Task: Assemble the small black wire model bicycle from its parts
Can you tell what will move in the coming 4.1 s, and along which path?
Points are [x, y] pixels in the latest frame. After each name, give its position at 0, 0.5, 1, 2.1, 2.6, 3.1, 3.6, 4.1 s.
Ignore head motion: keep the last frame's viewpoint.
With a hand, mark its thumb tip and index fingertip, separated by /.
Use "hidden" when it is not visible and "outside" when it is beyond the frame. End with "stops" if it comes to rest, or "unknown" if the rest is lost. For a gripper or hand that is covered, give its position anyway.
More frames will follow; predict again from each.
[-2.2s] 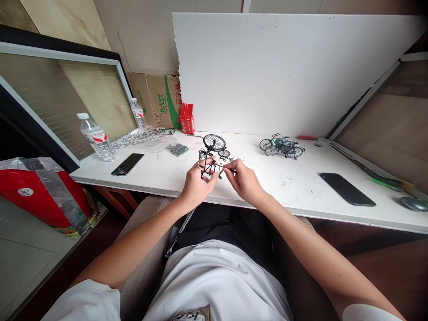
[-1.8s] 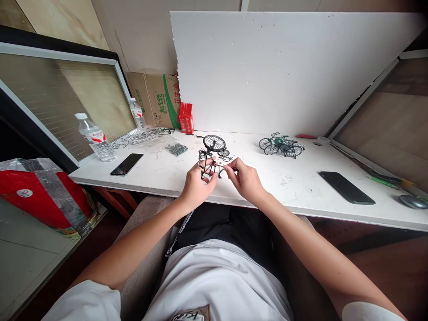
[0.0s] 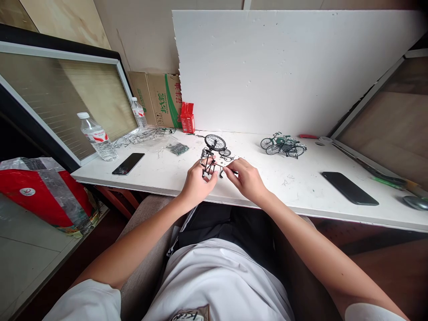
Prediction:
partly assembled black model bicycle: [211, 156] [212, 156] [212, 158] [212, 159] [210, 161] [211, 165] [210, 165] [207, 166]
left hand: [216, 172]/[216, 157] [216, 173]/[217, 158] [217, 174]/[217, 158] [216, 175]/[216, 159] [215, 176]/[214, 162] [215, 178]/[214, 167] stops

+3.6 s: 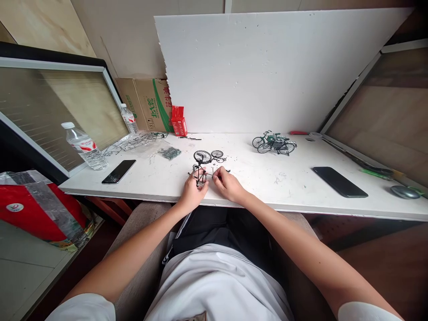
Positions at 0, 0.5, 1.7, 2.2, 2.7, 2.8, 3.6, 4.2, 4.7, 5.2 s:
left hand: [208, 182]/[205, 169] [206, 182]/[203, 170] [206, 180]/[203, 168] [207, 181]/[207, 170] [203, 181]/[204, 169] [200, 180]/[203, 168] [195, 176]/[200, 168] [199, 178]/[201, 168] [208, 180]/[200, 166] [210, 184]/[204, 172]

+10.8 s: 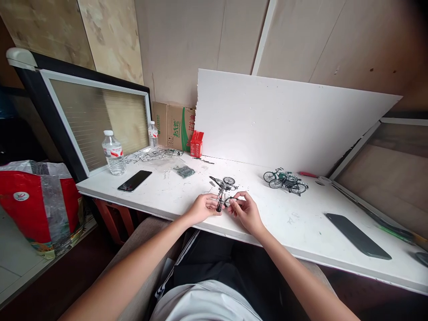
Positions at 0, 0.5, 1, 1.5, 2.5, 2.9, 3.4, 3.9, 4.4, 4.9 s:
right hand: [232, 200]/[236, 199] [232, 202]/[235, 196] [231, 204]/[229, 201] [234, 202]/[233, 192] [234, 202]/[232, 201] [238, 198]/[236, 197] [236, 199]/[232, 206] [233, 201]/[229, 201] stops

